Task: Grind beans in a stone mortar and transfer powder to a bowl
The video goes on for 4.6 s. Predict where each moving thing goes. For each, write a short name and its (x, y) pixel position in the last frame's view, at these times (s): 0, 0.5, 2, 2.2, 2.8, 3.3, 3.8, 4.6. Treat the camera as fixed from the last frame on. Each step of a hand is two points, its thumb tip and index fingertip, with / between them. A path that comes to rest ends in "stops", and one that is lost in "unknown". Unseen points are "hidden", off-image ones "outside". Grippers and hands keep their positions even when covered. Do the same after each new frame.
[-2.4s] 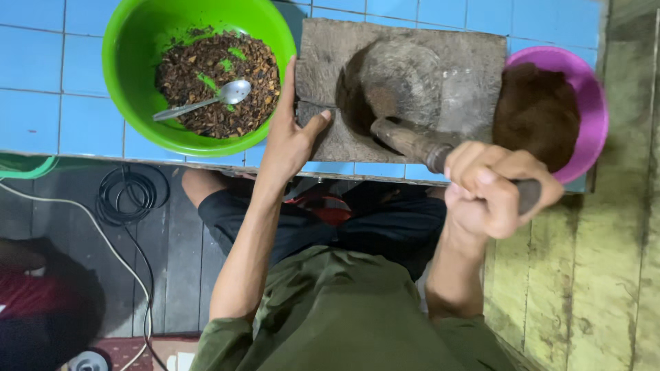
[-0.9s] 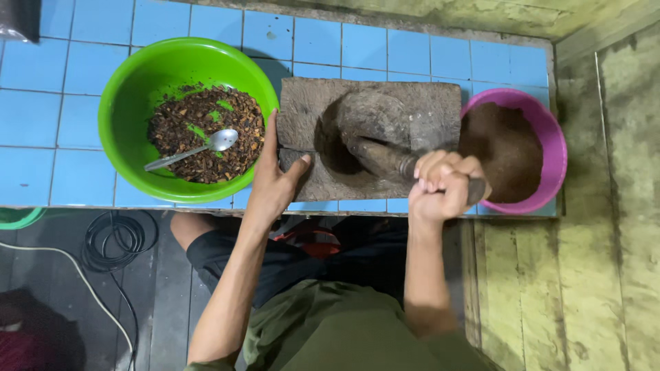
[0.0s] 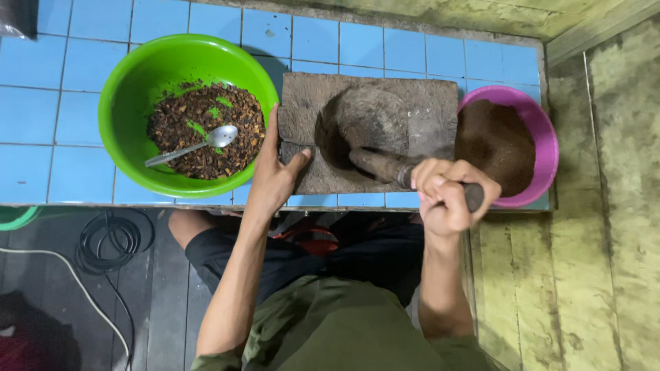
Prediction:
wooden pestle: (398, 171) (388, 171) (392, 158) (383, 142) (407, 163) (402, 168) (387, 162) (383, 178)
right hand: (431, 183)/(443, 202) (410, 186)/(419, 209) (412, 166)/(423, 193) (403, 147)/(412, 175) (438, 172)/(448, 197) (420, 183)/(429, 204) (403, 176)/(412, 200) (399, 201)/(409, 223)

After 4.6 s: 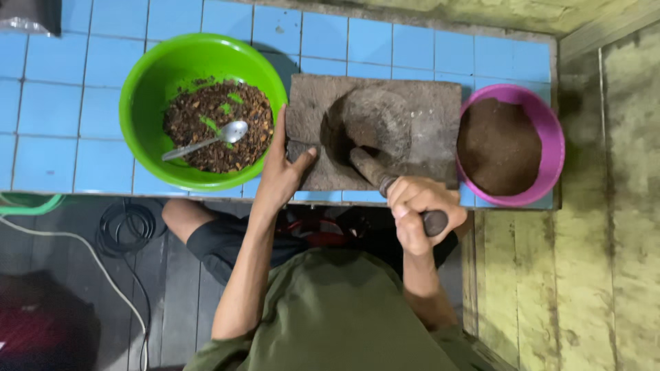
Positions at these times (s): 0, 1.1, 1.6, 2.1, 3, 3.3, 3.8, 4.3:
wooden pestle: (382, 179) (413, 164) (408, 161) (392, 166) (399, 169) (400, 165) (400, 160) (389, 163)
right hand: (395, 201)/(404, 222) (459, 165)/(460, 185) (456, 148)/(462, 170) (418, 176)/(426, 194) (429, 171)/(439, 192) (437, 169)/(442, 188) (443, 159)/(447, 179) (421, 167)/(427, 185)

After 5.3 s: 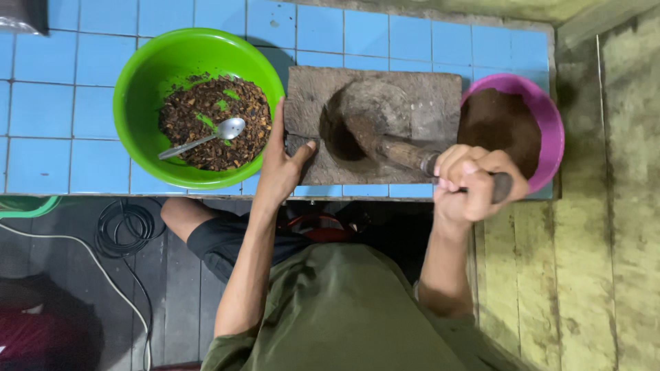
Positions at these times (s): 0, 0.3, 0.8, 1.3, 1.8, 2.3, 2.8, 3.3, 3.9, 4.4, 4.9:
wooden pestle: (422, 161) (400, 153) (386, 154) (371, 147) (379, 144) (391, 158) (400, 149) (398, 155) (386, 155) (380, 155) (381, 149)
right hand: (467, 166)/(469, 189) (439, 154)/(445, 171) (410, 157)/(420, 177) (378, 146)/(384, 168) (388, 136)/(399, 161) (423, 160)/(433, 179) (430, 145)/(437, 169) (424, 157)/(431, 173) (400, 159)/(408, 187) (390, 163)/(398, 184) (395, 152)/(398, 171)

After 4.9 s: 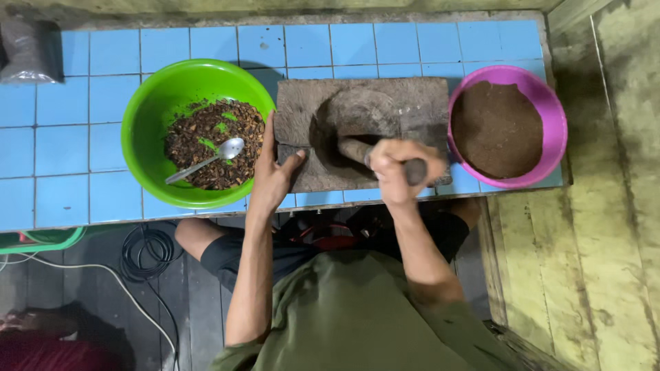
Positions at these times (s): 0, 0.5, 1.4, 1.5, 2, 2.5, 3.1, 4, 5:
wooden pestle: (365, 154) (393, 168) (385, 156) (391, 157) (386, 155) (379, 158) (379, 157) (363, 148) (392, 156)
right hand: (378, 156)/(384, 173) (411, 165)/(426, 178) (419, 152)/(426, 171) (429, 147)/(434, 169) (422, 142)/(431, 163) (402, 153)/(412, 173) (395, 164)/(409, 182) (367, 139)/(375, 162) (420, 144)/(425, 161)

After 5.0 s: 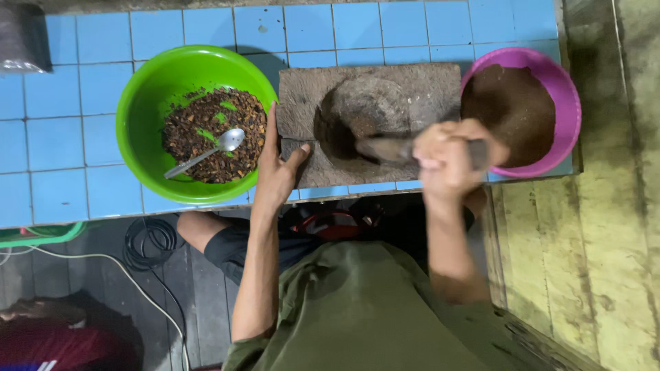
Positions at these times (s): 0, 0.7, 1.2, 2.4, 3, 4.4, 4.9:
wooden pestle: (403, 150) (397, 136) (395, 146) (423, 162) (420, 162) (398, 149) (462, 158)
right hand: (434, 138)/(438, 156) (431, 114)/(439, 138) (422, 142)/(432, 162) (470, 160)/(473, 176) (470, 159)/(478, 179) (435, 136)/(441, 155) (582, 163)/(561, 185)

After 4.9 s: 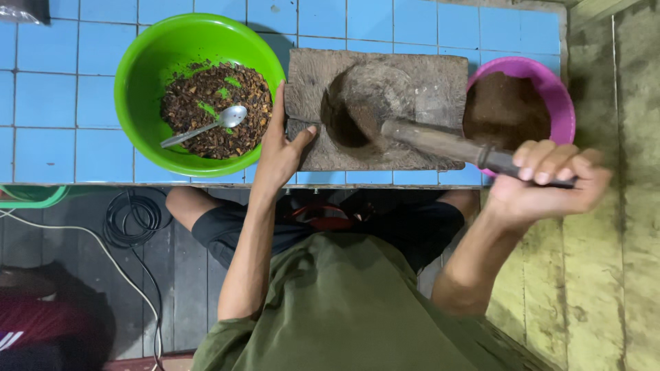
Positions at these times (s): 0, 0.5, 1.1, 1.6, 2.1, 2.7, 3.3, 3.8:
metal spoon: (207, 127) (207, 127) (207, 127) (208, 126) (198, 112) (300, 104) (342, 120) (368, 128)
left hand: (311, 129)/(283, 81) (312, 128)/(283, 80) (311, 124)/(282, 80) (186, 122)/(188, 106) (174, 113)/(172, 123) (268, 125)/(268, 117) (311, 129)/(320, 125) (339, 147)/(349, 144)
right hand: (582, 163)/(560, 184) (565, 167)/(557, 184) (568, 166)/(557, 179) (567, 163)/(556, 178) (567, 162)/(555, 180) (568, 161)/(559, 175) (566, 160)/(555, 170) (572, 158)/(560, 168)

